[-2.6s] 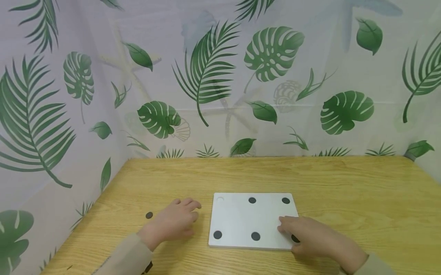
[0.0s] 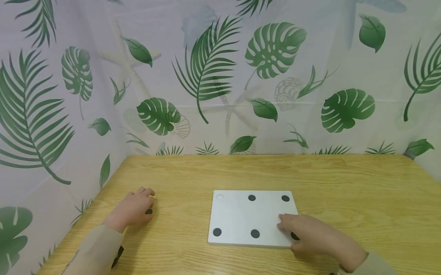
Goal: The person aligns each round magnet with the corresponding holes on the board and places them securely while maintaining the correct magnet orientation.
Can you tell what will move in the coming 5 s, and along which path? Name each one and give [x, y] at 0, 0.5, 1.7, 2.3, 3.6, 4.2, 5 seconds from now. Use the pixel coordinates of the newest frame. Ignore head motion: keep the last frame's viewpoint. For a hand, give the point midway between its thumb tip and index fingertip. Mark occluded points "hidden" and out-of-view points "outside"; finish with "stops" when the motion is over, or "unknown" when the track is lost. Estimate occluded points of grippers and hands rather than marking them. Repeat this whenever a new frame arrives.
small round black magnet: [149, 212] [148, 211] [150, 212] [152, 213] [171, 207] [180, 204] [197, 201]
left hand: [164, 207] [162, 207] [160, 207] [161, 207] [180, 202] [189, 199] [203, 197]

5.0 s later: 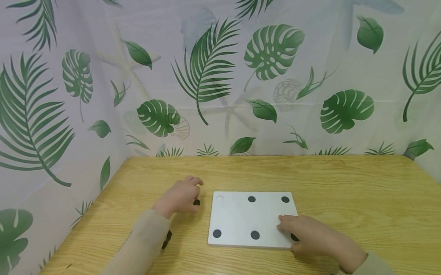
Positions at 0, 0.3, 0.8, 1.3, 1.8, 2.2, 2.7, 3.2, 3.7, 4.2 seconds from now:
small round black magnet: [196, 202] [200, 202] [204, 202] [209, 201] [213, 200] [216, 199] [218, 198] stops
left hand: [203, 199] [206, 199] [210, 199] [214, 198] [218, 196] [222, 195] stops

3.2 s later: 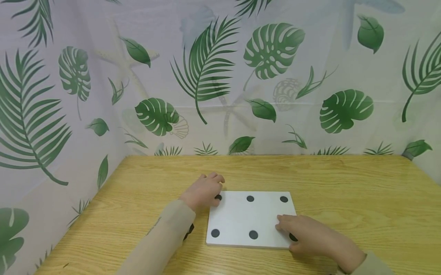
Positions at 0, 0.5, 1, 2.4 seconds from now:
left hand: [224, 194] [223, 196] [223, 195] [238, 210]

